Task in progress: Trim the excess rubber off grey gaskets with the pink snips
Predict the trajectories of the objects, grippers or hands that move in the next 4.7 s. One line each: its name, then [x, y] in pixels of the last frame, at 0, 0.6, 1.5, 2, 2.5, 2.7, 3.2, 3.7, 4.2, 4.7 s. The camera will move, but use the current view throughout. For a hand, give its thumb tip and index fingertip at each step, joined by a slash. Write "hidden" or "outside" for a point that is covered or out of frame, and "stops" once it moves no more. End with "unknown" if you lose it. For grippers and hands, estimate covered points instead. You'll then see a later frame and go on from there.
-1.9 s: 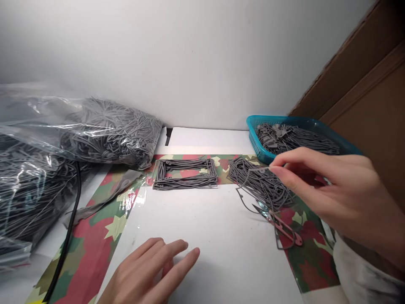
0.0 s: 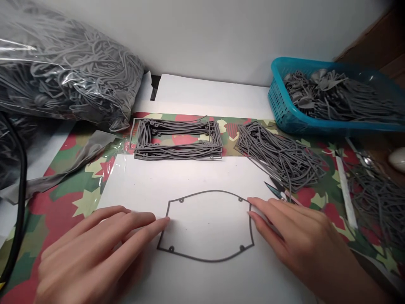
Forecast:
grey rubber gasket: [207, 225] [208, 226] [210, 223] [214, 214] [213, 212] [212, 211] [209, 211] [202, 227] stops
left hand: [140, 235]/[164, 224] [137, 230]/[165, 225] [143, 258]/[166, 259] [158, 270]/[173, 265] [151, 260]/[169, 253] [145, 258]/[168, 247] [152, 258]/[186, 239] [188, 279]/[202, 268] [187, 291]/[202, 274] [193, 277]/[206, 270]
right hand: [256, 213]/[249, 203] [257, 224]/[251, 219] [260, 238]/[248, 240] [262, 219]/[256, 223] [260, 221]/[254, 225] [259, 222]/[253, 225] [247, 235]/[238, 240] [234, 279]/[220, 297] [227, 277]/[217, 291] [231, 278]/[216, 290]

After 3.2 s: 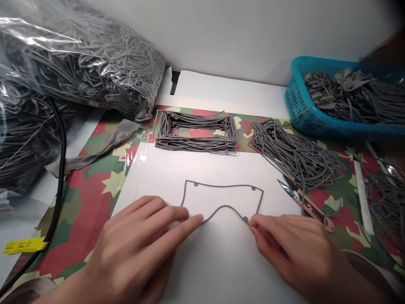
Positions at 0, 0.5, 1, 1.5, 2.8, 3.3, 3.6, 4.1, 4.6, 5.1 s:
grey rubber gasket: [221, 201] [214, 216] [214, 215] [213, 214] [239, 197] [217, 199] stops
left hand: [171, 235]/[202, 222] [204, 256]/[216, 250] [204, 266]/[216, 255] [208, 256]/[220, 252] [175, 200]/[180, 201] [169, 187]/[171, 175] [149, 193]/[172, 185] [145, 207]/[176, 200] [147, 209]/[173, 205] [174, 198]/[180, 186]
right hand: [258, 226]/[248, 231] [245, 264]/[232, 277] [238, 261]/[229, 272] [243, 263]/[228, 271] [314, 200]/[303, 211] [273, 197]/[266, 181] [271, 203]/[262, 190] [266, 207]/[260, 201] [263, 214]/[262, 228] [259, 194]/[254, 179]

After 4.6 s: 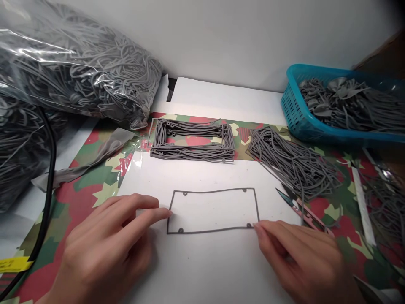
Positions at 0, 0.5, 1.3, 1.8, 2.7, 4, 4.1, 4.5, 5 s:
grey rubber gasket: [213, 211] [214, 211] [192, 122] [196, 126] [198, 139] [199, 137] [199, 137] [200, 136] hidden
left hand: [140, 224]/[168, 219] [169, 211]/[176, 197] [139, 114]/[146, 111] [155, 118]/[155, 118] [180, 141]/[175, 145] [173, 139]/[171, 141] [172, 139]/[170, 140] [174, 137]/[171, 139] [148, 144]/[176, 141]
right hand: [262, 227]/[261, 241] [258, 205]/[252, 188] [231, 110]/[234, 117] [231, 112]/[231, 115] [220, 132]/[225, 138] [228, 139]/[221, 133] [229, 139]/[223, 131] [232, 130]/[223, 125] [316, 145]/[308, 140]

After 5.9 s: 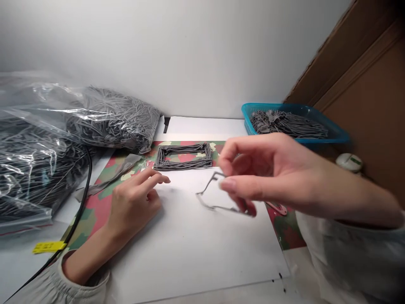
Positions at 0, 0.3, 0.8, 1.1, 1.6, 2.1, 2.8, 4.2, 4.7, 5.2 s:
grey rubber gasket: [223, 194] [189, 224] [194, 225] [197, 225] [201, 222] [202, 222] [200, 222] [208, 216] stops
left hand: [145, 189]/[165, 185] [143, 186]/[162, 184] [148, 199]/[164, 200] [154, 203]/[168, 204] [168, 210]/[176, 209] [172, 211]/[175, 212] [173, 209]/[175, 211] unknown
right hand: [220, 184]/[238, 187] [215, 192]/[214, 190] [225, 204]/[217, 195] [226, 200]/[225, 204] [233, 192]/[231, 191] [234, 192]/[231, 190] [231, 196]/[232, 199] [243, 221]/[234, 219] [252, 199]/[243, 195] [236, 203]/[239, 206]

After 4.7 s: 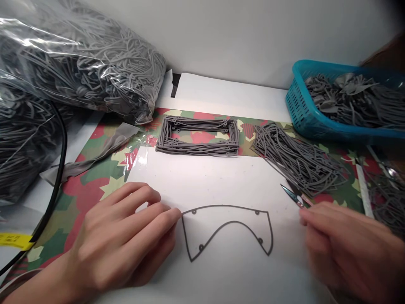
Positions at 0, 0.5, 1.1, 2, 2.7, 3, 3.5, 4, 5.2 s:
grey rubber gasket: [228, 226] [228, 226] [228, 227] [231, 219] [232, 211] stops
pink thread snips: [300, 199] [300, 199] [300, 199] [300, 199] [302, 198] [305, 201] [294, 210] [298, 200] [295, 212]
left hand: [168, 218]/[177, 221] [170, 214]/[171, 228] [170, 213]/[174, 224] [182, 226]/[188, 224] [190, 238]/[196, 234] [190, 233]/[198, 231] [191, 228]/[196, 230] [191, 227]/[195, 229] [182, 223]/[194, 231]
right hand: [309, 224]/[296, 216] [270, 214]/[272, 216] [271, 214]/[271, 226] [273, 199]/[272, 202] [299, 195]/[297, 193] [302, 201]/[301, 203] [287, 208]/[288, 210] [291, 201]/[293, 205] [290, 201]/[287, 198]

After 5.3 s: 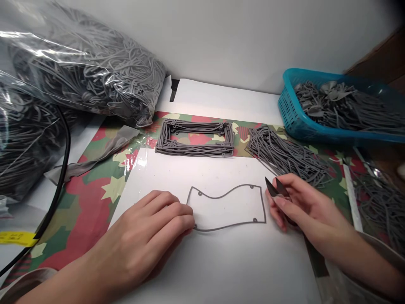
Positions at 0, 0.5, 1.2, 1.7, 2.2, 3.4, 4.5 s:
grey rubber gasket: [227, 209] [222, 209] [211, 213] [207, 214] [206, 214] [207, 212] [209, 212]
pink thread snips: [281, 200] [255, 223] [220, 222] [216, 227] [217, 223] [213, 231] [211, 230]
left hand: [177, 221]/[191, 230] [175, 222]/[189, 235] [171, 223]/[183, 226] [188, 237]/[193, 226] [180, 228]/[193, 233] [175, 224]/[187, 232] [175, 227]/[186, 236]
right hand: [274, 195]/[272, 193] [221, 222]/[220, 224] [178, 247]/[197, 239] [173, 245]/[197, 242] [177, 234]/[196, 240] [206, 238]/[202, 235] [205, 236]/[207, 238]

